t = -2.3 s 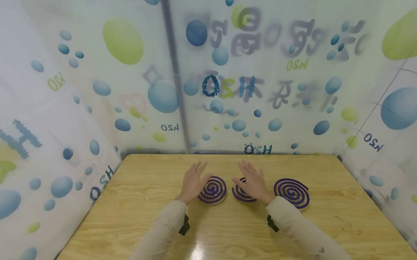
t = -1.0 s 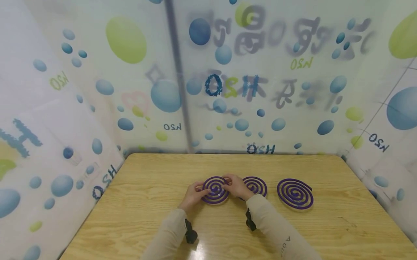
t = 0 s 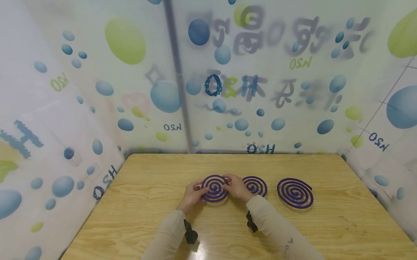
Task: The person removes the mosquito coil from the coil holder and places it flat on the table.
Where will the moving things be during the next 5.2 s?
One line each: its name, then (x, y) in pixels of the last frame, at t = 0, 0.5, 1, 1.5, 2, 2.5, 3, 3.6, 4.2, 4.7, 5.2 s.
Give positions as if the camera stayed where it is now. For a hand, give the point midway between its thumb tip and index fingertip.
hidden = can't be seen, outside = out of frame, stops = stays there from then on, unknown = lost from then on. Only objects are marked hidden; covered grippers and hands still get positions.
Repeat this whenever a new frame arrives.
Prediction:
purple spiral mosquito coil: (215, 188) (214, 181) (215, 170) (214, 170) (213, 173) stops
left hand: (204, 185) (203, 177) (198, 172) (199, 174) (197, 177) (198, 179) (198, 179) (196, 177) (207, 173) (223, 174) (233, 178)
right hand: (219, 181) (220, 174) (221, 163) (222, 167) (220, 171) (221, 172) (222, 174) (224, 171) (234, 167) (255, 167) (264, 175)

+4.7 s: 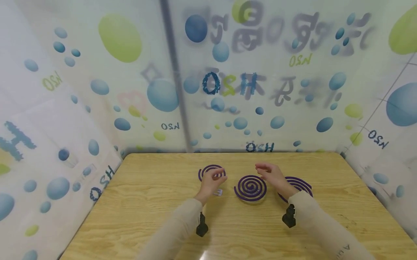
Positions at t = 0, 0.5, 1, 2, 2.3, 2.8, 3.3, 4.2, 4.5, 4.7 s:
purple spiral mosquito coil: (250, 187) (250, 187) (252, 187) (245, 187) (242, 188) (243, 188) (243, 187) (245, 169) (244, 165) (244, 165)
left hand: (222, 173) (232, 178) (236, 185) (228, 185) (231, 185) (231, 186) (231, 183) (231, 174) (229, 172) (228, 171)
right hand: (254, 167) (263, 174) (259, 179) (251, 183) (249, 184) (250, 183) (251, 183) (254, 164) (254, 161) (253, 161)

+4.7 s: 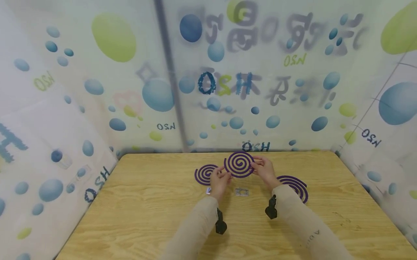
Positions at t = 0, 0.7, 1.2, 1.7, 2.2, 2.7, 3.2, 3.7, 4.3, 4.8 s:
purple spiral mosquito coil: (240, 165) (239, 170) (238, 172) stops
left hand: (224, 171) (224, 174) (224, 176) (225, 178) (227, 179) (227, 178) (235, 173) (259, 182) (270, 185) (271, 187)
right hand: (249, 160) (247, 170) (246, 173) (247, 174) (247, 174) (247, 173) (256, 166) (283, 165) (295, 173) (293, 179)

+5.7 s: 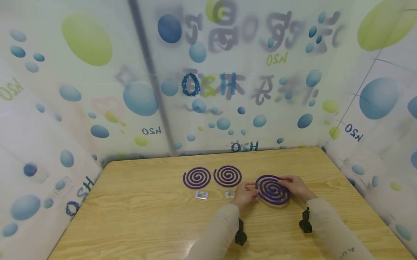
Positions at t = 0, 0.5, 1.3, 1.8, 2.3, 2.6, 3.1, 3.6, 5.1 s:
purple spiral mosquito coil: (272, 189) (265, 190) (262, 191) (262, 191) (262, 191) (262, 189) (263, 182) (259, 171) (260, 175)
left hand: (254, 188) (246, 187) (244, 189) (244, 189) (244, 188) (244, 187) (245, 180) (241, 169) (244, 179)
right hand: (276, 181) (268, 182) (266, 182) (267, 180) (268, 181) (268, 178) (269, 172) unknown

